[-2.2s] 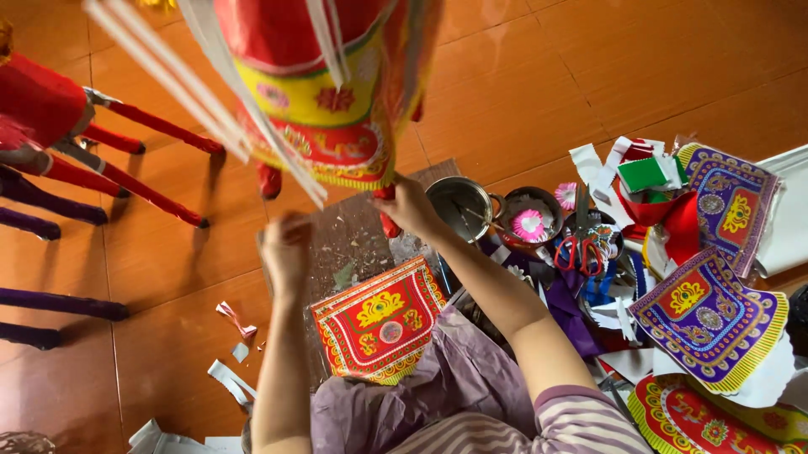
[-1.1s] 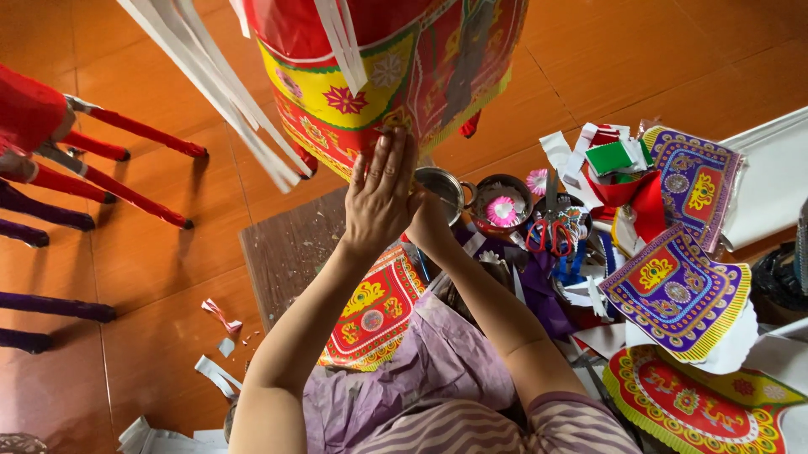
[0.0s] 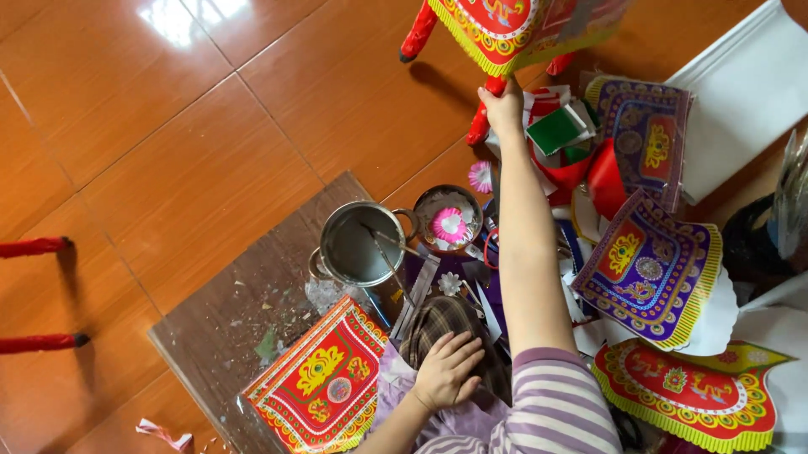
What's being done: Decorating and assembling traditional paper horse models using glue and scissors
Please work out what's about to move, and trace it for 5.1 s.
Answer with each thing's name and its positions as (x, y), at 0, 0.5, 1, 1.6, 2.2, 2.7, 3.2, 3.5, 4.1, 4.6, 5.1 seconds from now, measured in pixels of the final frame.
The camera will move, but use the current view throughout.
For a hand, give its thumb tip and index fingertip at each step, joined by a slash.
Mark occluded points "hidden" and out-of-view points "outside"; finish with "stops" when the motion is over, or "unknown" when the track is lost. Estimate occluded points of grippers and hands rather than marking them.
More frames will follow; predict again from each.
decorated paper horse with white tail: (524, 28) (517, 28) (446, 83) stops
red paper horse: (32, 296) (32, 296) (32, 296) (32, 296) (32, 296) outside outside outside (219, 259) (235, 260) (239, 262)
left hand: (479, 377)/(483, 349) (480, 368)/(483, 340) (435, 429)/(435, 422) outside (21, 370)/(2, 366) (46, 268)/(20, 266) (6, 341)/outside (55, 451)/(13, 434) (269, 372)/(234, 364) (258, 375)/(233, 374) (259, 372)/(235, 371)
right hand: (482, 90)/(491, 73) (470, 116)/(510, 84) (316, 378)/(304, 370) (278, 388)/(276, 386) (264, 406)/(251, 388) (257, 421)/(249, 400) (256, 398)/(248, 382) (200, 357)/(175, 305) (213, 376)/(203, 354) (376, 312)/(376, 306) (330, 293)/(342, 272)

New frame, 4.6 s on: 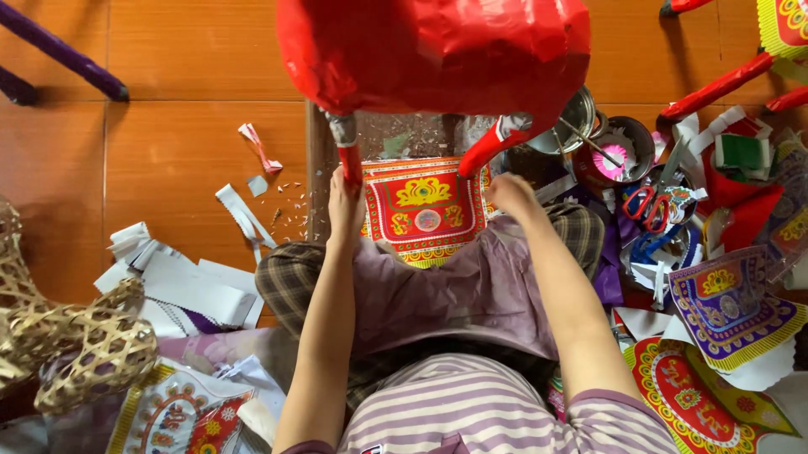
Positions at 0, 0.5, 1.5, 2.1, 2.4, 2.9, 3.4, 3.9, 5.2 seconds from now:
red paper horse: (436, 57) (433, 59) (452, 9) (415, 18) (407, 25) (420, 28) (426, 24) (426, 33) (432, 35)
long glue brush: (559, 145) (559, 145) (584, 124) outside outside outside (496, 117) (491, 128) (595, 112)
left hand: (366, 182)/(348, 166) (366, 181)/(344, 165) (378, 178)/(349, 152) (373, 171)/(357, 162) (369, 173)/(353, 166) (371, 172)/(355, 164) (366, 175)/(359, 163) (372, 178)/(352, 166) (369, 196)/(356, 202)
right hand: (489, 199)/(488, 195) (476, 154)/(491, 143) (587, 158)/(582, 147) (426, 127)/(412, 87) (423, 123)/(409, 78) (423, 122)/(419, 90) (495, 174)/(491, 168) (475, 164)/(477, 162) (575, 139)/(574, 141)

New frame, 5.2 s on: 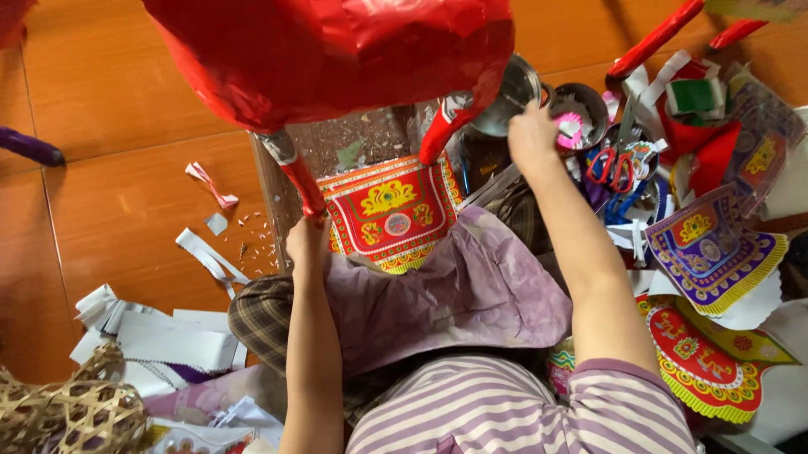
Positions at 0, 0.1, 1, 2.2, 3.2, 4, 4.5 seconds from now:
red paper horse: (341, 57) (301, 61) stops
long glue brush: (530, 95) (515, 103) (474, 126) stops
red and yellow paper saddle panel: (393, 214) (393, 214) (393, 214) (393, 214) (393, 214) (361, 204) (364, 205)
left hand: (332, 219)/(321, 228) (347, 227)/(333, 232) (364, 247)/(346, 214) (451, 328)/(457, 307) (420, 315)/(442, 316) (142, 433)/(139, 423) (176, 410)/(170, 405)
right hand: (517, 124)/(518, 126) (522, 122)/(521, 125) (450, 249)/(438, 250) (517, 196)/(512, 186) (402, 289)/(396, 285) (412, 184)/(406, 165) (409, 187)/(410, 180)

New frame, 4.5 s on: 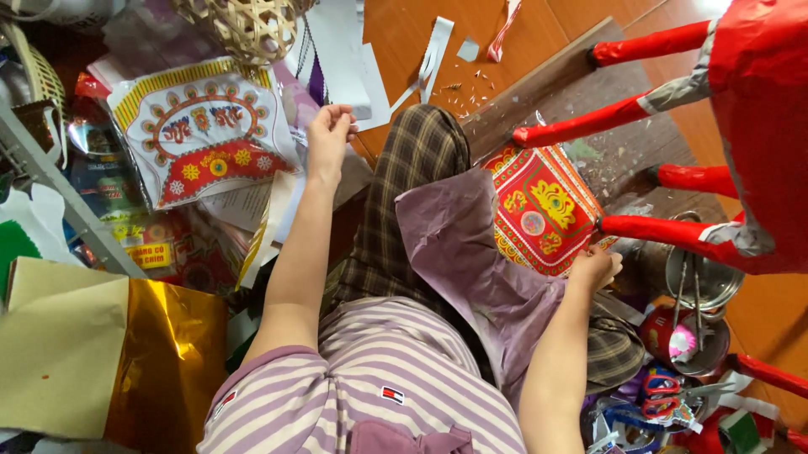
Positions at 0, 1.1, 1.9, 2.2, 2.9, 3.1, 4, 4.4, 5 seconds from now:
red and yellow paper saddle panel: (543, 212) (599, 223) (678, 236) (697, 220) (708, 224) (717, 226) (699, 222) (710, 223) (673, 208)
left hand: (345, 116)/(350, 109) (533, 211)/(595, 159) (686, 131)/(668, 138) (722, 111)/(707, 111) (722, 111)/(707, 109) (744, 118)/(743, 115) outside outside outside
right hand: (583, 250)/(590, 249) (628, 265)/(630, 256) outside/(799, 323) outside/(805, 304) outside outside outside outside (800, 299)/outside

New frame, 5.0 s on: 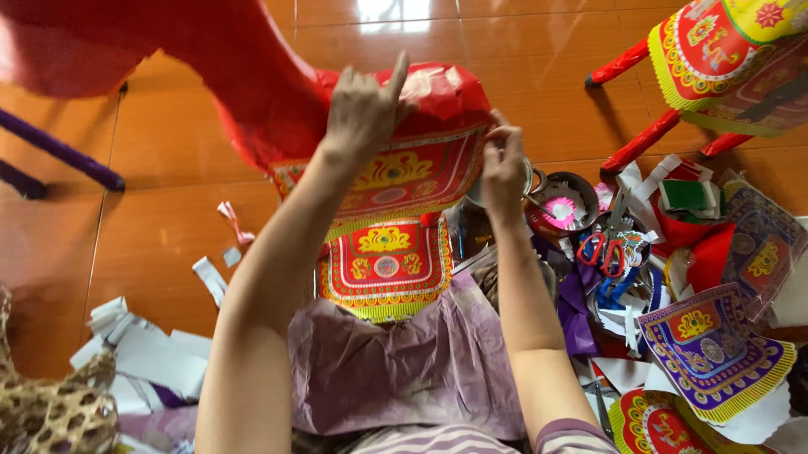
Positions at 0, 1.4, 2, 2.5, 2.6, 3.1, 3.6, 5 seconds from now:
red paper horse: (347, 116) (347, 126) (349, 121) (348, 117) (348, 117) (359, 123) (318, 121) (350, 130)
red and yellow paper saddle panel: (394, 183) (379, 192) (365, 196) (379, 184) (379, 184) (381, 183) (366, 181) (401, 160)
left hand: (419, 103)/(402, 47) (276, 171)/(206, 96) (269, 180)/(215, 96) (236, 170)/(178, 105) (243, 187)/(221, 162) (302, 240)/(295, 229) (289, 236)/(282, 222) (251, 261)/(252, 257)
right hand: (491, 145)/(489, 137) (479, 245)/(471, 244) (363, 184)/(353, 167) (422, 183)/(422, 173) (456, 196)/(459, 188) (447, 220)/(460, 195) (446, 207)/(461, 188) (479, 224)/(479, 218)

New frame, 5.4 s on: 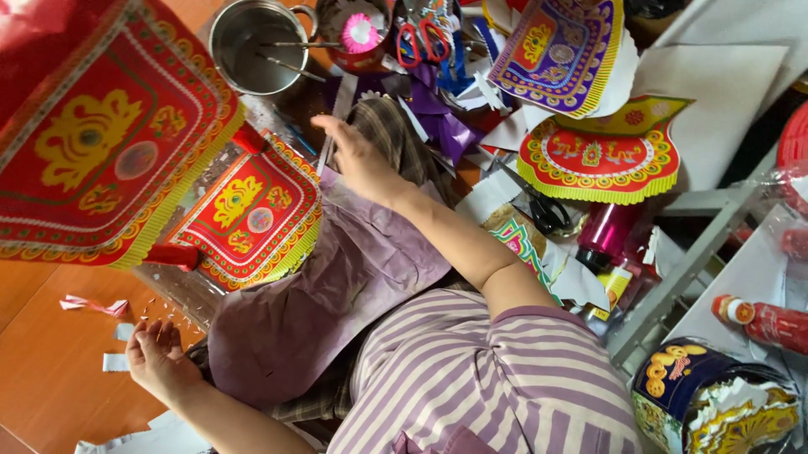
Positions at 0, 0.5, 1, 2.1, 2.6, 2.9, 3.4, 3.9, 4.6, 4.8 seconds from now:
folded white paper sheet: (720, 107) (720, 107) (729, 92) (733, 0) (234, 386) (243, 251) (262, 256) (280, 250) (289, 221) (275, 223)
left hand: (139, 332)/(142, 325) (203, 335)/(196, 320) (223, 334)/(217, 322) (198, 356)/(191, 332) (304, 230)/(326, 195) (268, 241)/(304, 206) (224, 316)/(255, 271) (274, 315)/(255, 303) (285, 297)/(288, 287) (281, 304)/(274, 291)
right hand: (335, 150)/(320, 124) (428, 132)/(420, 105) (646, 87)/(647, 74) outside (347, 135)/(359, 151) (270, 403)/(264, 403) (348, 203)/(347, 155) (362, 194)/(344, 184) (434, 42)/(432, 32) (432, 31)/(443, 6)

